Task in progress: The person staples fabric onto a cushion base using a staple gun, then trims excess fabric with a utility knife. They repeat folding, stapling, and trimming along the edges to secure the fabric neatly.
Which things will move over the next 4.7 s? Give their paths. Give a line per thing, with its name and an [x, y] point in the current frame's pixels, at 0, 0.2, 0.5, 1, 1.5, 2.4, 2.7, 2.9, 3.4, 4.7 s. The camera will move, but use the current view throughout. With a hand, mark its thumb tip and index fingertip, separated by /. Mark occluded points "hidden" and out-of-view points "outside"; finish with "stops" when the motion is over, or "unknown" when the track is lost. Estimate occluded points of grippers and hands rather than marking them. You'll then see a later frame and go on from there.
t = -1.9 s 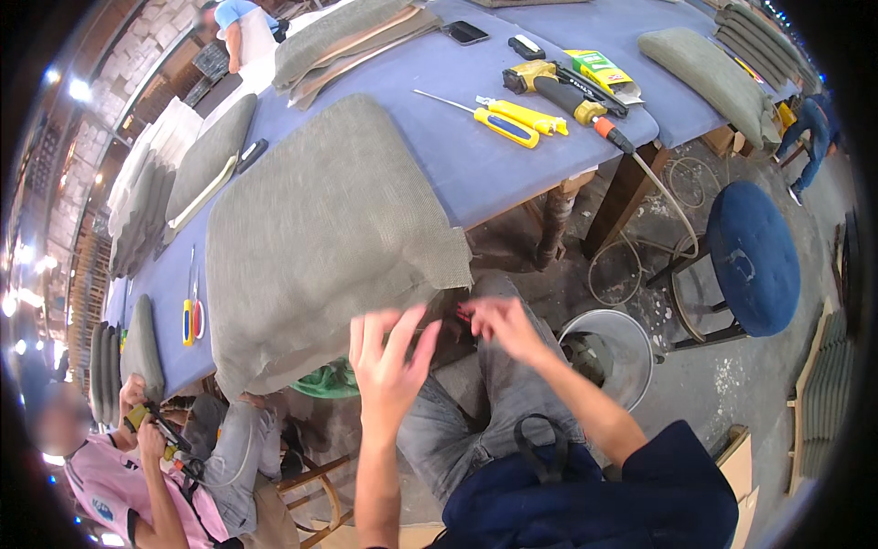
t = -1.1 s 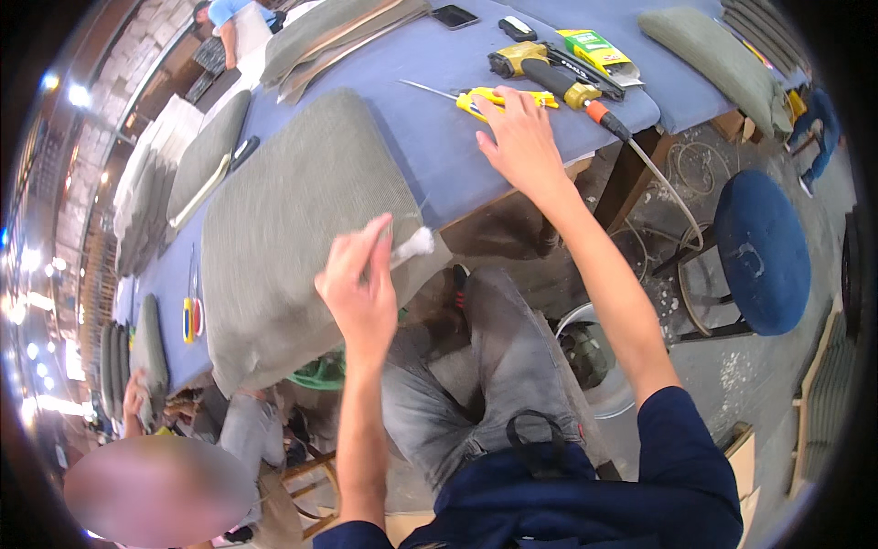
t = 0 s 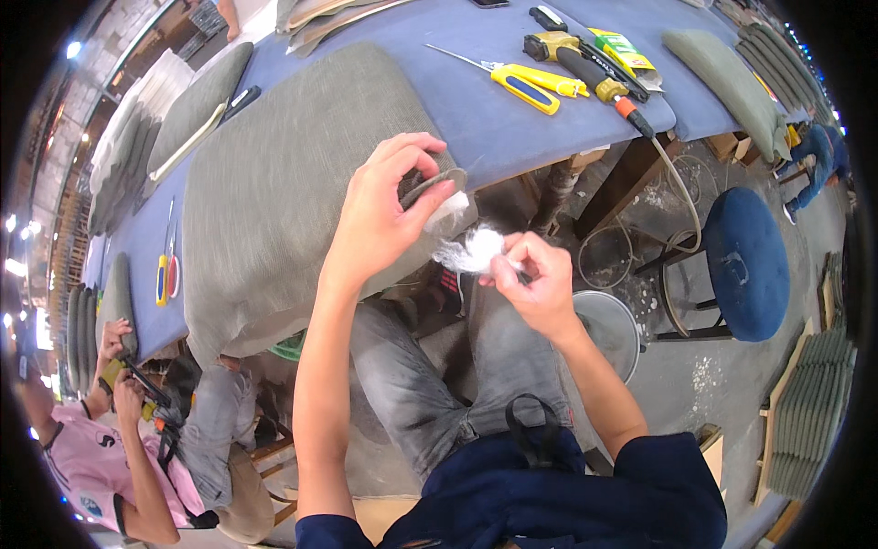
grey fabric-covered cushion: [305, 192] [308, 190] [320, 188] [322, 192] [319, 193] [322, 192] [316, 192] [315, 192] [303, 199] [288, 210]
long yellow and blue screwdriver: [516, 85] [516, 85] [516, 85] [516, 85] [516, 85] [516, 85] [516, 85] [516, 85] [516, 85] [490, 87]
wad of white stuffing: [475, 250] [475, 207] [460, 199] [469, 195] hidden hidden hidden hidden hidden hidden
left hand: [446, 188]/[429, 173] [441, 186]/[432, 172] [447, 204]/[446, 182] [448, 216]/[454, 193] [449, 208]/[450, 195] [456, 219]/[458, 201] [458, 217]/[466, 196] [460, 231]/[469, 203] [469, 238]/[477, 212] [464, 226]/[465, 206]
right hand: [489, 266]/[499, 267] [473, 219]/[484, 194] [456, 221]/[466, 196] [448, 260]/[471, 202] [450, 256]/[459, 203] [444, 251]/[452, 202] [441, 266]/[453, 211] [441, 260]/[451, 227] [487, 263]/[488, 223] [472, 87]/[475, 80]

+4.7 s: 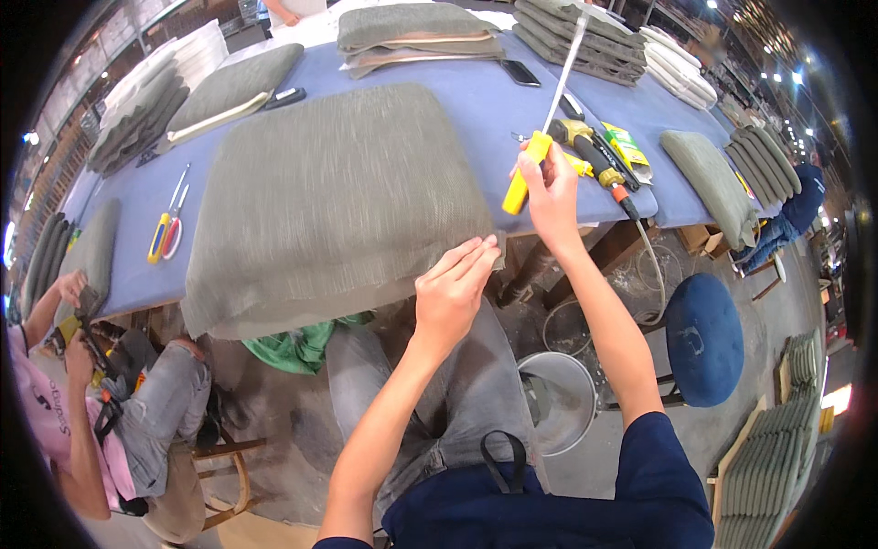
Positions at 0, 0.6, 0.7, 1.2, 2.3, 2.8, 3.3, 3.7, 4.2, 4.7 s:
grey fabric-covered cushion: [340, 206] [337, 209] [345, 207] [358, 209] [339, 242] [343, 249] [346, 246] [353, 243] [360, 237] [395, 198]
yellow utility knife: [571, 162] [551, 153] [543, 144] [544, 150] [502, 302] [491, 307] [484, 306] [477, 302] [485, 298] [571, 172]
long yellow and blue screwdriver: [531, 159] [479, 162] stops
left hand: [486, 265]/[492, 249] [372, 282]/[337, 241] [336, 258]/[320, 216] [437, 333]/[414, 314] [432, 273]/[421, 271] [433, 282]/[429, 285] [433, 283]/[430, 290] [432, 285]/[428, 293] [430, 288]/[426, 294] [471, 250]/[466, 253]
right hand: [521, 156]/[521, 151] [550, 156]/[559, 145] [541, 148]/[549, 137] [540, 150]/[545, 142] [496, 314]/[494, 279] [488, 320]/[490, 287] [482, 318]/[487, 288] [475, 318]/[477, 284] [476, 316]/[480, 288] [546, 165]/[549, 161]

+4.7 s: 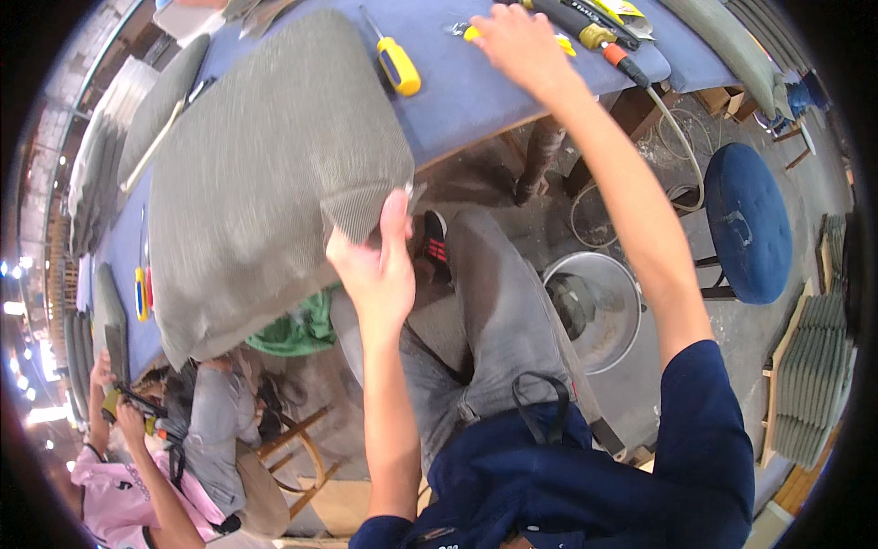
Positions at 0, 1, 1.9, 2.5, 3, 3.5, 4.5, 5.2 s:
grey fabric-covered cushion: [274, 178] [227, 164] [265, 177] [332, 122] [225, 183] [240, 217] [266, 201] [249, 160]
yellow and black pneumatic staple gun: [573, 18] [573, 18] [573, 18] [573, 18] [550, 5] [527, 228] [469, 274] [444, 250]
left hand: [397, 194]/[397, 196] [359, 238]/[398, 207] [461, 207]/[451, 201] [387, 233]/[385, 227] [401, 219]/[390, 208] [406, 220]/[399, 211] [395, 222]/[393, 216] [369, 216]/[381, 238]
right hand: [486, 39]/[488, 33] [418, 186]/[384, 152] [470, 169]/[466, 136] [389, 218]/[403, 169] [530, 17]/outside [510, 250]/[499, 213] [435, 293]/[442, 264] [443, 298]/[445, 218]

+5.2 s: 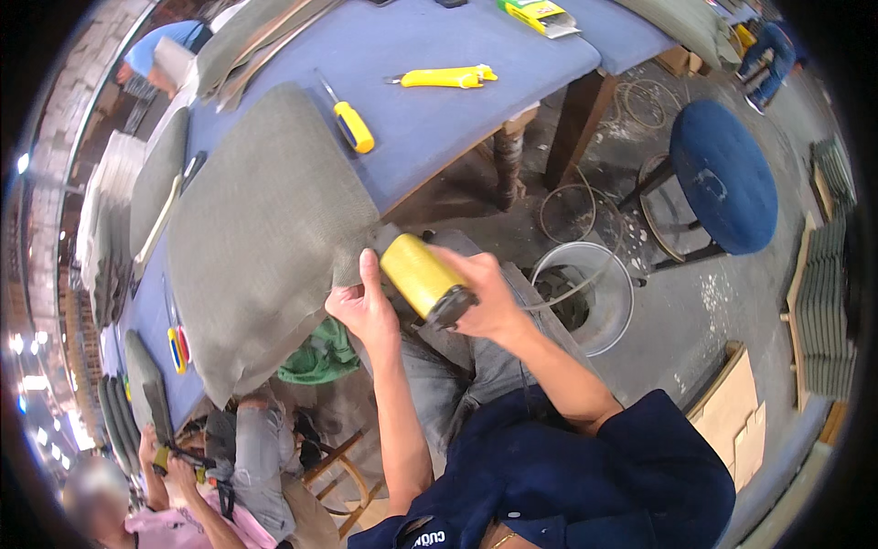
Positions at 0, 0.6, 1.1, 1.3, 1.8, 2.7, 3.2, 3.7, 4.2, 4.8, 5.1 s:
grey fabric-covered cushion: [268, 240] [281, 224] [281, 224] [281, 224] [325, 162] [336, 163] [328, 168] [307, 182] [270, 227] [275, 240] [278, 236]
yellow and black pneumatic staple gun: [420, 277] [504, 54] [505, 49] [505, 49] [505, 49] [505, 49] [505, 49] [505, 49] [494, 23] [479, 245] [476, 250]
left hand: [365, 257]/[378, 272] [180, 348]/[181, 352] [208, 315]/[187, 308] [296, 219]/[288, 194] [384, 180]/[390, 174] [379, 212]/[391, 192] [385, 215]/[395, 198] [391, 213]/[403, 187] [401, 205]/[400, 176] [398, 208]/[403, 178] [392, 210]/[403, 179]
right hand: [433, 312]/[423, 249] [449, 82]/[440, 51] [385, 220]/[396, 221] [401, 257]/[395, 272] [396, 228]/[402, 247] [384, 237]/[379, 251] [395, 237]/[397, 245] [414, 229]/[428, 242] [486, 41]/[490, 17] [468, 277]/[466, 274] [464, 283]/[461, 277]

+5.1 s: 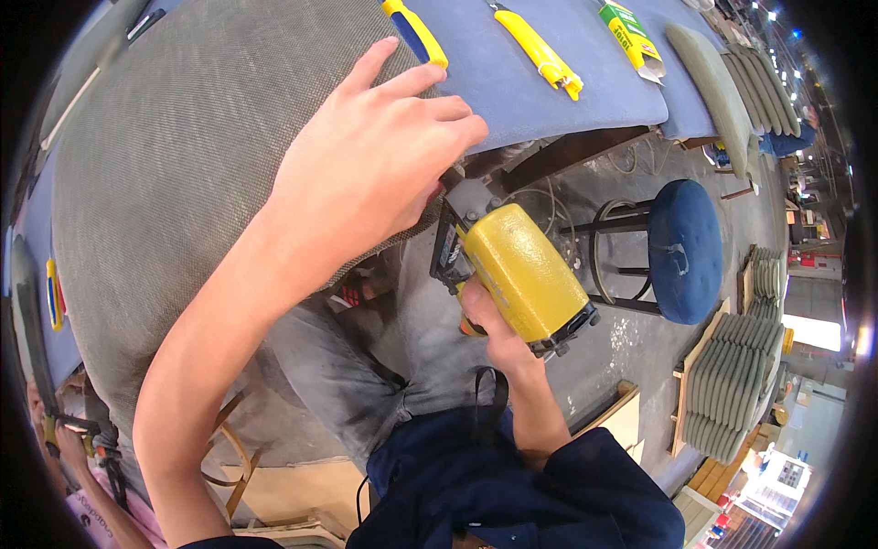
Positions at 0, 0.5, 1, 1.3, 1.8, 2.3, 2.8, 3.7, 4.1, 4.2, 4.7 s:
grey fabric-covered cushion: [226, 158] [234, 134] [201, 166] [240, 156] [243, 140] [248, 135] [248, 116] [214, 198] [212, 211] stops
yellow and black pneumatic staple gun: [510, 269] [492, 276] [643, 97] [623, 55] [622, 62] [622, 62] [622, 62] [616, 36] [540, 270] [511, 263] [489, 250]
left hand: [410, 169]/[458, 137] [413, 172]/[459, 143] [430, 168]/[454, 123] [453, 94]/[449, 99] [435, 71]/[426, 67] [432, 69]/[416, 71] [424, 144]/[436, 91] [426, 150]/[509, 71] [436, 160]/[500, 66] [434, 160]/[493, 70] [405, 157]/[466, 93]
right hand: [461, 294]/[458, 285] [444, 293]/[448, 266] [604, 98]/[613, 88] [582, 62]/[596, 47] [397, 198]/[380, 227] [389, 189]/[378, 200] [391, 200]/[382, 188] [617, 48]/[625, 25] [509, 241]/[504, 221] [469, 252]/[473, 236] [434, 266]/[448, 243]

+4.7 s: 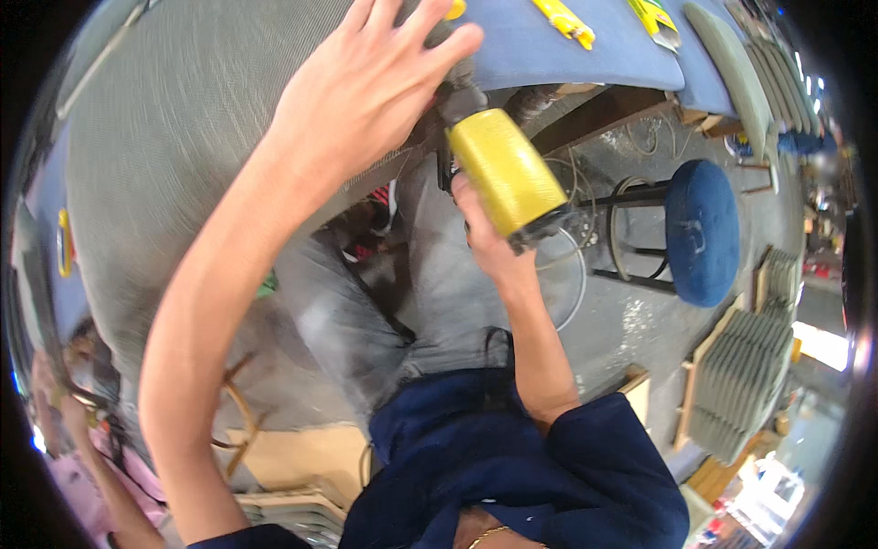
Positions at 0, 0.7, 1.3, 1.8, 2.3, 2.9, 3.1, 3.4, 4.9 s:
grey fabric-covered cushion: [226, 137] [231, 98] stops
yellow and black pneumatic staple gun: [494, 167] [463, 176] [539, 133] [609, 2] stops
long yellow and blue screwdriver: [453, 7] [453, 7] [453, 7] [453, 7] outside outside outside outside [494, 260]
left hand: [412, 85]/[469, 24] [371, 83]/[450, 32] [377, 52]/[406, 0] outside outside unknown
right hand: [442, 199]/[457, 177] [417, 191]/[432, 160] [491, 161]/[551, 120] outside outside outside outside outside [486, 260]/[487, 249]

